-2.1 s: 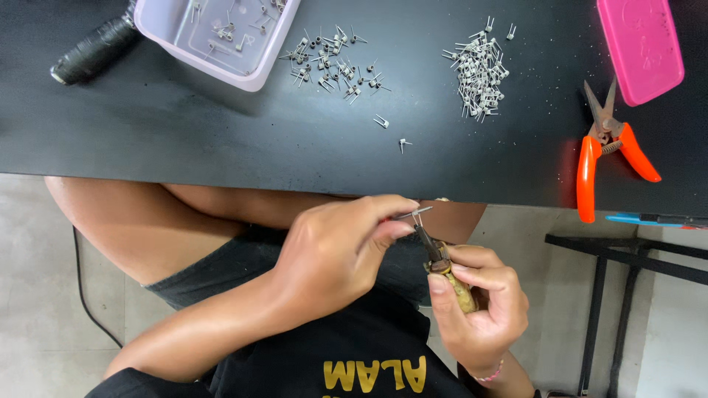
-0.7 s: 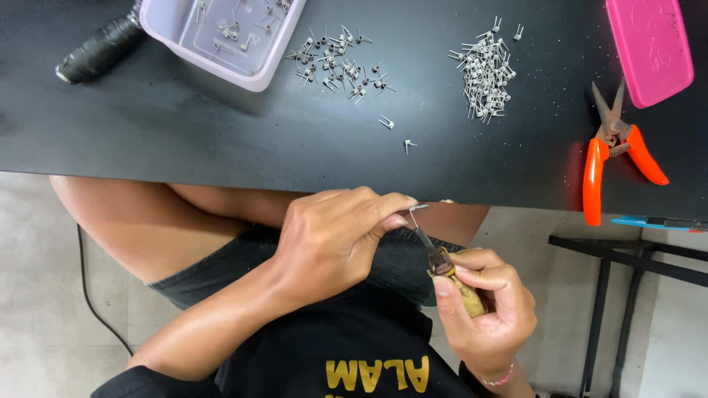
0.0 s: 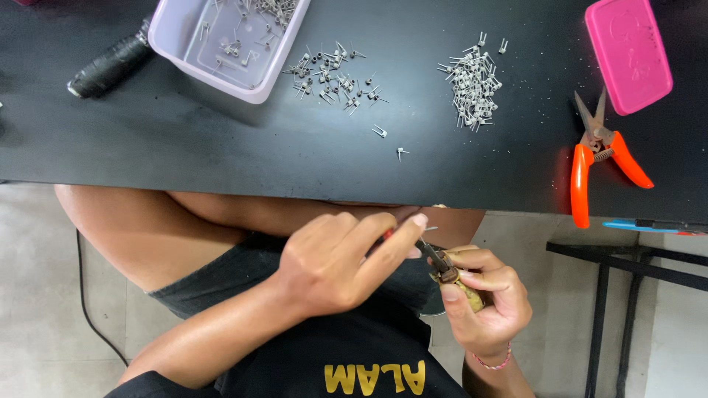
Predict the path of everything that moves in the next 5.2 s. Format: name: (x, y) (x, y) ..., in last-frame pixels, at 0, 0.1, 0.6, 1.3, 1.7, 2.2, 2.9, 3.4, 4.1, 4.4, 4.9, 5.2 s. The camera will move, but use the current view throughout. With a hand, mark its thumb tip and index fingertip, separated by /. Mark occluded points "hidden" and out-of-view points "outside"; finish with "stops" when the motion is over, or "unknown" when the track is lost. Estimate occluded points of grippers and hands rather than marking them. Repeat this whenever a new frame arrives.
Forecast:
yellow-handled pliers: (451, 275) (449, 273) (453, 272) (453, 268) (452, 272) (448, 262) (447, 270) (449, 274) (454, 284) (452, 283) (452, 293) (465, 292)
red and black screwdriver: (388, 234) (409, 228) (422, 231) (391, 232) (397, 232) (383, 226) (408, 229) (426, 228) (387, 234) (386, 233) (402, 245) (390, 267)
small wire coil: (421, 231) (417, 227) (426, 229) (430, 225) (431, 229) (422, 218) (419, 226) (428, 227) (431, 234) (430, 232) (425, 242) (436, 270)
left hand: (414, 248)/(421, 219) (387, 235)/(418, 224) (419, 243)/(416, 228) (415, 234)/(412, 203) (422, 240)/(429, 216) (409, 220)/(408, 199) (403, 218)/(424, 229) (412, 224)/(428, 224) (425, 232)/(422, 230) (424, 230)/(420, 228) (413, 242)/(410, 244) (427, 281)/(426, 262)
right hand: (447, 290)/(465, 284) (445, 282)/(463, 279) (451, 281)/(468, 279) (451, 277)/(466, 275) (450, 278)/(466, 278) (448, 270)/(461, 270) (444, 277)/(459, 275) (448, 284)/(464, 282) (456, 296)/(471, 293) (455, 294)/(469, 291) (461, 303)/(468, 298) (477, 302)/(481, 291)

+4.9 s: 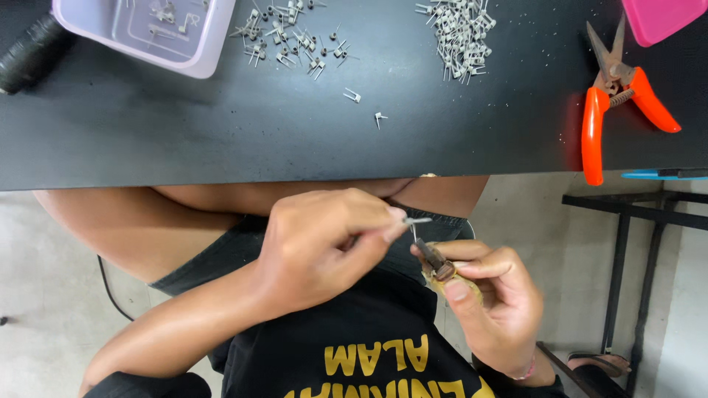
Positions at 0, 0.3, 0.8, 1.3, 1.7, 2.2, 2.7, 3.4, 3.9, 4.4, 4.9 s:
yellow-handled pliers: (446, 273) (459, 271) (444, 310) (433, 303) (444, 290) (440, 267) (422, 281) (418, 273) (423, 273) (430, 274) (436, 280)
red and black screwdriver: (382, 229) (366, 257) (362, 278) (366, 279) (362, 286) (371, 288) (344, 255) (322, 238) (329, 234) (339, 246) (310, 280)
small wire coil: (410, 222) (418, 256) (376, 309) (374, 286) (370, 292) (376, 291) (372, 258) (390, 228) (396, 222) (406, 231) (359, 311)
left hand: (394, 225)/(391, 227) (408, 270)/(407, 248) (359, 297)/(361, 289) (361, 279)/(366, 283) (361, 282)/(368, 287) (364, 283)/(374, 246) (363, 254)/(359, 263) (363, 233)/(367, 233) (376, 223)/(373, 227) (383, 237)/(385, 241) (352, 303)/(378, 261)
right hand: (455, 284)/(463, 277) (472, 283)/(478, 269) (447, 323)/(459, 308) (430, 309)/(444, 306) (436, 306)/(454, 295) (444, 278)/(452, 270) (434, 293)/(443, 284) (423, 290)/(439, 279) (425, 289)/(442, 276) (434, 289)/(451, 276) (462, 291)/(464, 273)

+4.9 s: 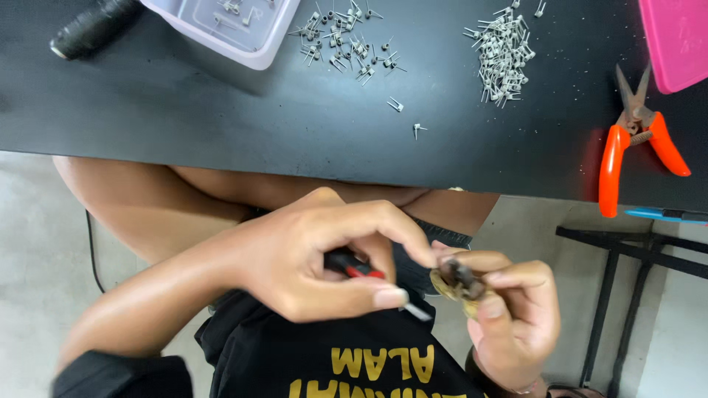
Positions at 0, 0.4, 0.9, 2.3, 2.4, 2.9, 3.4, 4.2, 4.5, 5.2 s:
yellow-handled pliers: (465, 287) (469, 368) (469, 375) (469, 327) (470, 326) (476, 274) (403, 261) (420, 296) stops
red and black screwdriver: (360, 271) (385, 294) (387, 274) (379, 270) (379, 269) (375, 245) (474, 94) (349, 212) (373, 230) (394, 249)
small wire coil: (407, 306) (406, 341) (417, 314) (413, 298) (412, 298) (430, 273) hidden hidden hidden hidden
small wire coil: (417, 128) (417, 128) (417, 128) (417, 128) (417, 128) (417, 128) (414, 129) (410, 130) (414, 210) (436, 243)
left hand: (400, 297)/(429, 259) (404, 337)/(415, 307) (393, 346)/(413, 292) (411, 312)/(425, 296) (413, 313)/(424, 296) (421, 281)/(432, 264) (533, 101)/(555, 39) (393, 212)/(405, 189) (420, 230)/(421, 219) (419, 262)/(420, 224)
right hand: (491, 301)/(492, 283) (415, 353)/(474, 365) (430, 333)/(474, 360) (423, 310)/(448, 305) (421, 312)/(446, 303) (445, 259)/(458, 252) (398, 264)/(400, 246) (422, 127)/(421, 129) (423, 217)/(424, 208) (449, 248)/(438, 243)

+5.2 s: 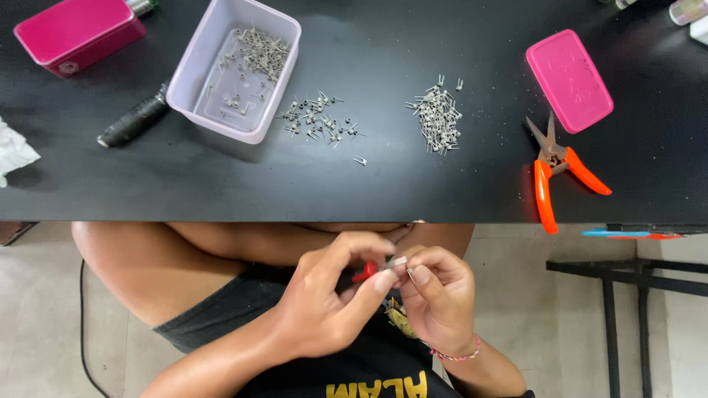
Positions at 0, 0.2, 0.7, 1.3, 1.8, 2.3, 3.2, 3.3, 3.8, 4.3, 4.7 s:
yellow-handled pliers: (398, 316) (398, 316) (398, 316) (398, 316) (399, 311) (427, 284) (420, 281) stops
red and black screwdriver: (367, 270) (376, 285) (381, 287) (370, 258) (361, 252) (355, 251) (358, 250) (356, 254) (364, 245) (362, 257) (367, 256)
small wire coil: (410, 271) (421, 281) (427, 284) (404, 257) (401, 243) (394, 239) (393, 238) (395, 239) (388, 235) (393, 246) (396, 243)
left hand: (387, 277)/(386, 248) (389, 285)/(396, 280) (396, 287)/(401, 282) (397, 261)/(400, 256) (393, 247)/(398, 241) (387, 243)/(392, 246) (386, 242)/(390, 244) (387, 243)/(391, 245) (375, 254)/(394, 235) (384, 253)/(393, 249) (386, 251)/(396, 245)
right hand: (418, 271)/(409, 268) (427, 283)/(421, 279) (432, 286)/(426, 284) (409, 284)/(406, 254) (395, 325)/(395, 290) (436, 292)/(441, 280) (429, 289)/(437, 287) (430, 291)/(436, 287) (423, 296)/(433, 292) (437, 292)/(443, 286) (438, 292)/(442, 285)

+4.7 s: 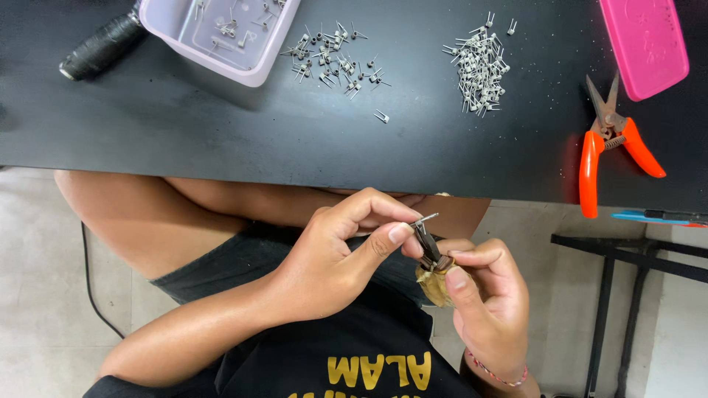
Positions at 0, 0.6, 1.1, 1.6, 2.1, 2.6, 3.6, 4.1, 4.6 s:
yellow-handled pliers: (439, 270) (430, 261) (436, 260) (441, 267) (442, 272) (442, 273) (450, 275) (450, 274) (455, 277)
red and black screwdriver: (382, 233) (374, 225) (375, 226) (378, 223) (401, 211) (383, 214) (412, 233) (393, 242) (395, 231)
small wire coil: (419, 223) (416, 211) (418, 216) (419, 217) (417, 207) (414, 213) (424, 232) (417, 227) (425, 229)
left hand: (406, 231)/(416, 223) (401, 212)/(410, 220) (404, 218)/(413, 219) (404, 227)/(413, 206) (407, 208)/(412, 196) (410, 212)/(413, 196) (414, 243)/(413, 232) (398, 220)/(424, 233) (420, 241)/(423, 219)
right hand: (456, 274)/(460, 267) (437, 276)/(445, 267) (449, 272)/(452, 267) (437, 280)/(460, 276) (436, 277)/(455, 281) (439, 282)/(458, 283) (450, 283)/(468, 284) stops

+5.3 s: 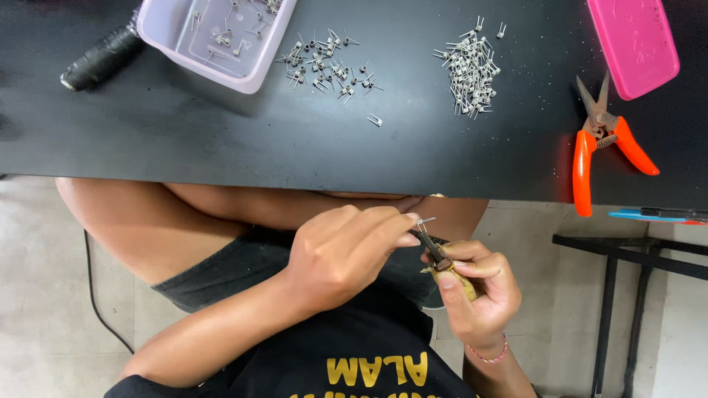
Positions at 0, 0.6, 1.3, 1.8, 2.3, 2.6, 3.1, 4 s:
yellow-handled pliers: (447, 269) (447, 268) (447, 269) (452, 279) (449, 280) (449, 286) (461, 298) (454, 300)
red and black screwdriver: (412, 226) (376, 232) (381, 230) (382, 232) (380, 233) (382, 241) (408, 279) (395, 286)
small wire coil: (421, 223) (422, 224) (421, 224) (428, 232) (424, 230) (422, 239) (426, 289) (394, 293)
left hand: (413, 232)/(411, 221) (407, 227)/(408, 197) (408, 224)/(421, 197) (419, 229)/(419, 228) (411, 232)/(415, 223) (412, 245)/(410, 231) (420, 285)/(416, 279) (395, 282)/(396, 285)
right hand: (445, 274)/(461, 276) (445, 275)/(462, 275) (444, 279)/(459, 277) (451, 290)/(468, 289) (449, 290)/(466, 289) (454, 297)/(465, 293) (468, 308)/(474, 292) (439, 315)/(463, 306)

